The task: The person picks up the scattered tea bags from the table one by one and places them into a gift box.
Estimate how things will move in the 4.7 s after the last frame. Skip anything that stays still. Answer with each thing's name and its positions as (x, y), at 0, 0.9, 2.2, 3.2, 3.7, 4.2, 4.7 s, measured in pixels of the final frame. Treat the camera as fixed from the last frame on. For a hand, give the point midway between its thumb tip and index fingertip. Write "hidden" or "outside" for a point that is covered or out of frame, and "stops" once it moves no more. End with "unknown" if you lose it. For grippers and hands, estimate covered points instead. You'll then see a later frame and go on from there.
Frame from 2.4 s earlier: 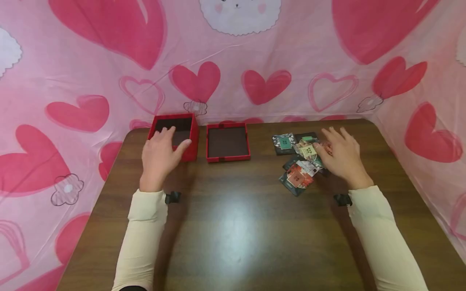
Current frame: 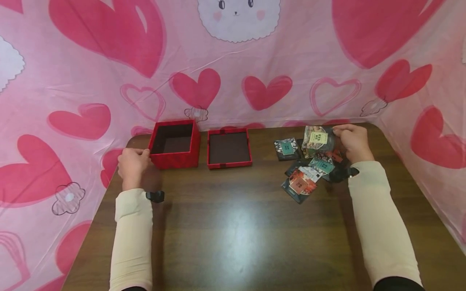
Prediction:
yellow-label tea bag: (317, 138) (292, 131) (233, 129) (191, 129) (169, 126) (168, 131) (177, 146)
right hand: (333, 130) (311, 127) (246, 122) (204, 123) (183, 122) (184, 122) (196, 117)

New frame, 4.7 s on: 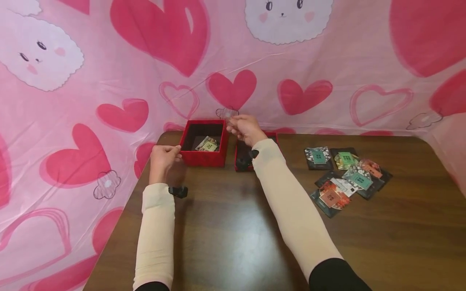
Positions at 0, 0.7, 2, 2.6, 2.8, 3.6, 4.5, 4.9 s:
teal-label tea bag: (318, 158) (318, 158) (318, 158) (318, 158) (318, 158) (318, 158) (322, 153) (324, 137)
right hand: (229, 118) (265, 117) (338, 127) (332, 141) (331, 143) (331, 150) (335, 143) (337, 131)

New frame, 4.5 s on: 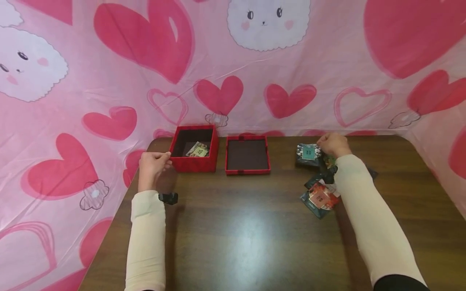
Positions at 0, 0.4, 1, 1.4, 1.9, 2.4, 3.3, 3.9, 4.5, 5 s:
teal-label tea bag: (308, 154) (309, 139) (290, 135) (274, 134) (250, 135) (223, 133) (195, 131) (200, 150) stops
right hand: (321, 144) (322, 132) (305, 128) (288, 127) (263, 127) (238, 128) (208, 131) (215, 130) (249, 129) (287, 127)

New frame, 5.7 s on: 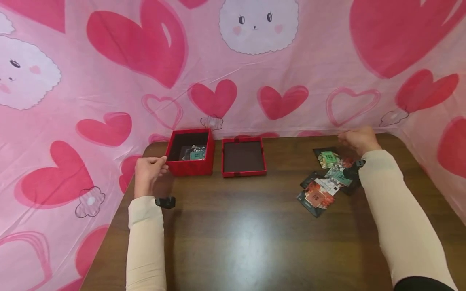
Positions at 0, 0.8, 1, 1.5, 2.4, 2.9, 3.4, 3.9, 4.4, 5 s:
green-label tea bag: (328, 158) (328, 158) (328, 158) (326, 157) (325, 154) (324, 152) (325, 137) (318, 135) (294, 132) (252, 130)
right hand: (339, 136) (340, 149) (339, 150) (335, 149) unknown

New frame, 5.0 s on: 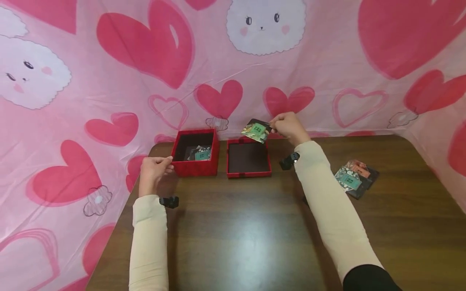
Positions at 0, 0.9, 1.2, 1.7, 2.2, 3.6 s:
green-label tea bag: (257, 131) (197, 135) (195, 138) (198, 154) stops
right hand: (271, 125) (213, 132) (208, 134) (208, 139) (226, 136) (328, 144)

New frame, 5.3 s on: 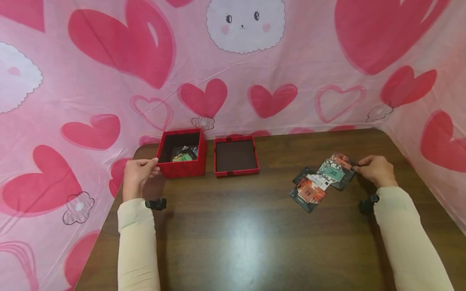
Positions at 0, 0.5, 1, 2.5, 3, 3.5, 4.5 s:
orange-label tea bag: (344, 162) (345, 161) (347, 162) (336, 136) (306, 135) (277, 132) (228, 133)
right hand: (362, 168) (367, 170) (367, 167) (358, 139) (328, 136) (297, 131) (246, 130)

